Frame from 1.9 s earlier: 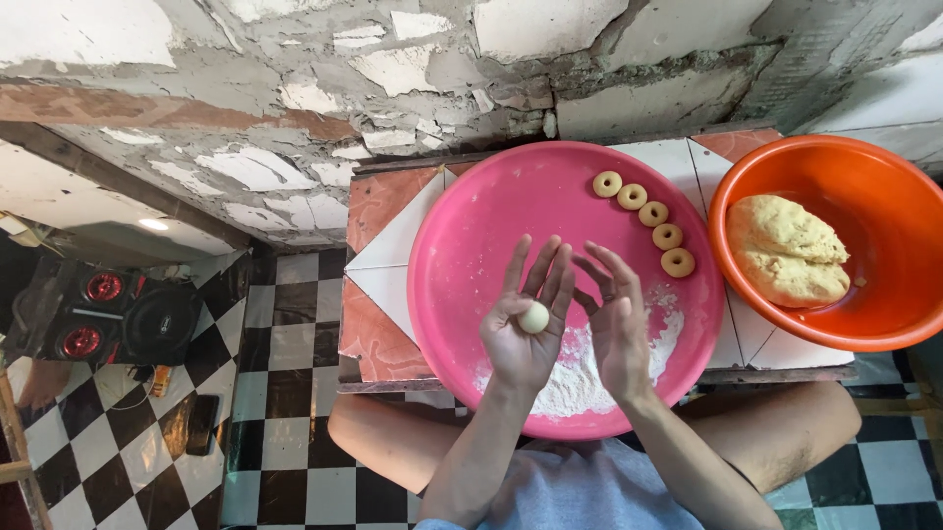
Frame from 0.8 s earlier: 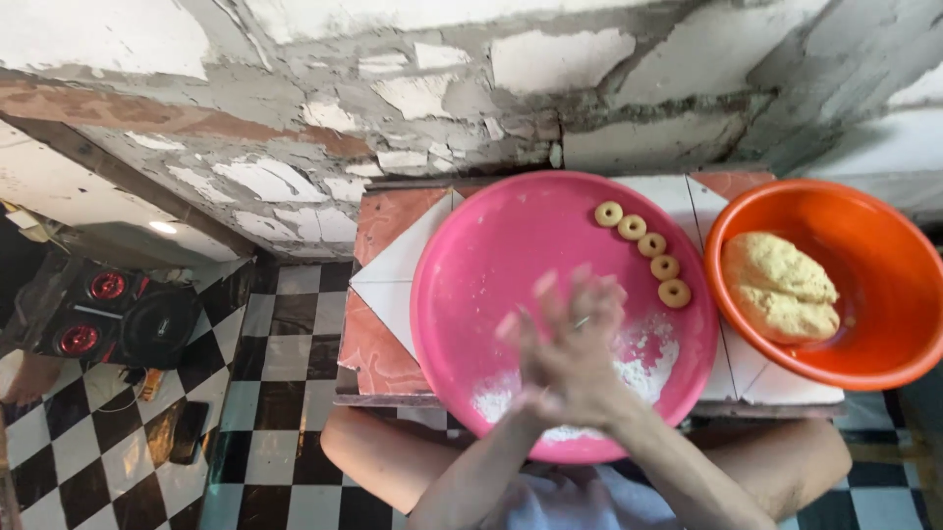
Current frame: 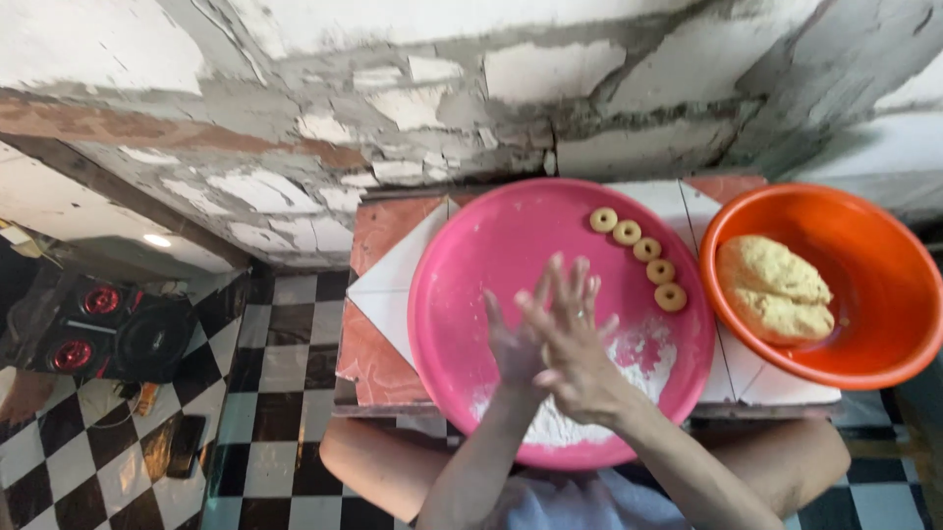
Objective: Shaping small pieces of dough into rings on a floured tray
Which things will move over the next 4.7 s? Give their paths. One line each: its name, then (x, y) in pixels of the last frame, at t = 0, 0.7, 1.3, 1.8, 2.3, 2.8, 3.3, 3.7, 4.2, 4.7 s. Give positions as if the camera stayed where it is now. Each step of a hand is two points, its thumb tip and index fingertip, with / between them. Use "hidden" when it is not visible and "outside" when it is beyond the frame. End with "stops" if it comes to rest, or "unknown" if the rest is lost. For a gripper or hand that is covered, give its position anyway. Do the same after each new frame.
small dough ball: hidden hidden hidden hidden (534, 348) (561, 328) (557, 330) (550, 339) stops
left hand: (483, 301)/(554, 259) (495, 301)/(570, 263) (510, 432)/(529, 364) (511, 378)/(566, 303) (468, 290)/(546, 255) (573, 348)/(561, 284) (579, 345)/(567, 303) (587, 345)/(574, 319) (582, 350)/(572, 331) (591, 367)/(574, 324)
right hand: (550, 384)/(525, 291) (511, 381)/(494, 302) (503, 412)/(494, 329) (504, 393)/(505, 310) (530, 365)/(533, 320) (557, 337)/(562, 315) (555, 332)/(567, 309) (542, 343)/(561, 308) stops

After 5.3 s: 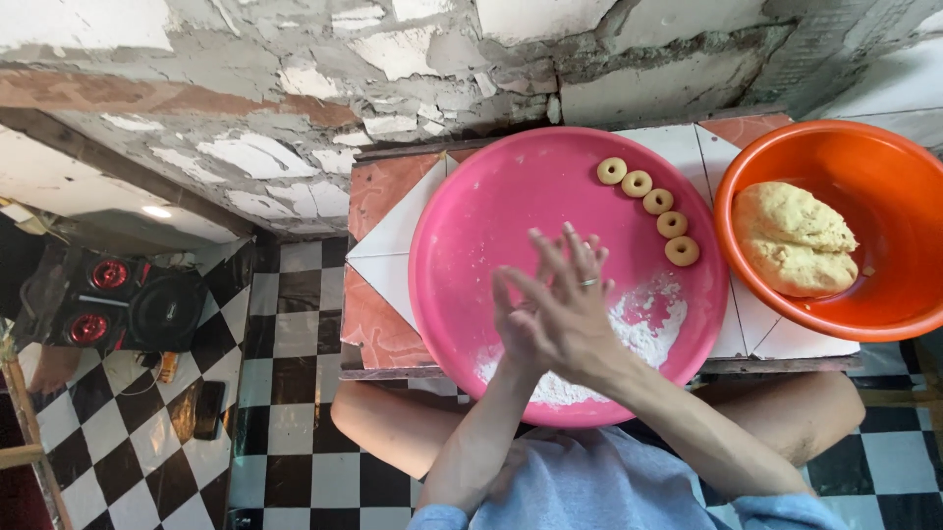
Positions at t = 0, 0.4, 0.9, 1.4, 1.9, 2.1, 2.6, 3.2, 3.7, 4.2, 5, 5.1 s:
small dough ball: hidden hidden hidden (539, 351) (537, 320) (553, 325) hidden hidden (552, 366) (555, 329) hidden hidden
left hand: (484, 271)/(558, 231) (527, 321)/(580, 257) (545, 435)/(545, 373) (474, 284)/(542, 255) (491, 275)/(546, 248) (533, 281)/(563, 252) (542, 299)/(564, 246) (525, 345)/(558, 269) (495, 293)/(573, 267) (499, 287)/(571, 266) (521, 337)/(563, 265) (510, 308)/(578, 269)
right hand: (509, 311)/(499, 268) (519, 344)/(505, 295) (527, 375)/(510, 315) (536, 385)/(531, 329) (569, 337)/(565, 323) (576, 301)/(563, 282) (523, 334)/(512, 294) (518, 356)/(509, 309) (535, 351)/(527, 300) (554, 339)/(545, 323) (517, 357)/(496, 288) (513, 382)/(489, 305)

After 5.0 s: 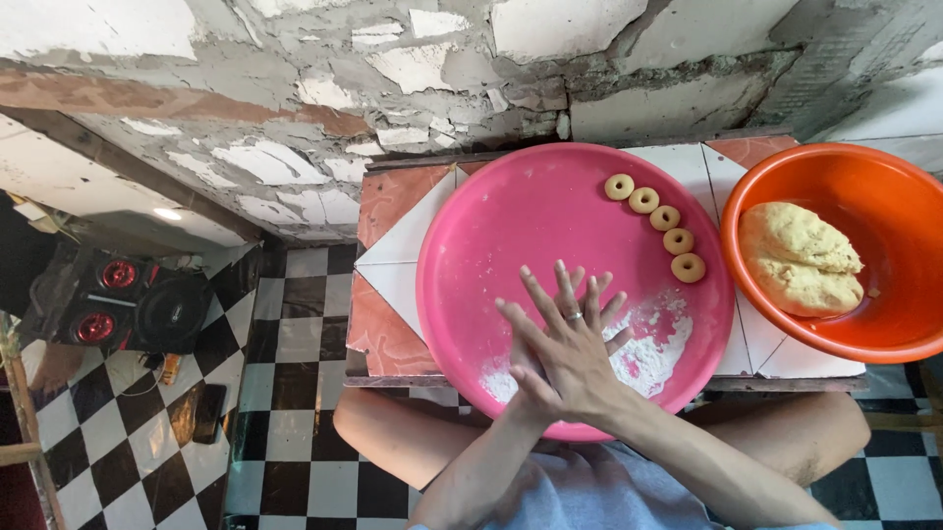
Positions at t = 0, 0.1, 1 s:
left hand: (526, 341)/(567, 272) (514, 312)/(583, 275) (483, 267)/(549, 235)
right hand: (522, 361)/(501, 293) (518, 386)/(494, 309) (536, 335)/(554, 310)

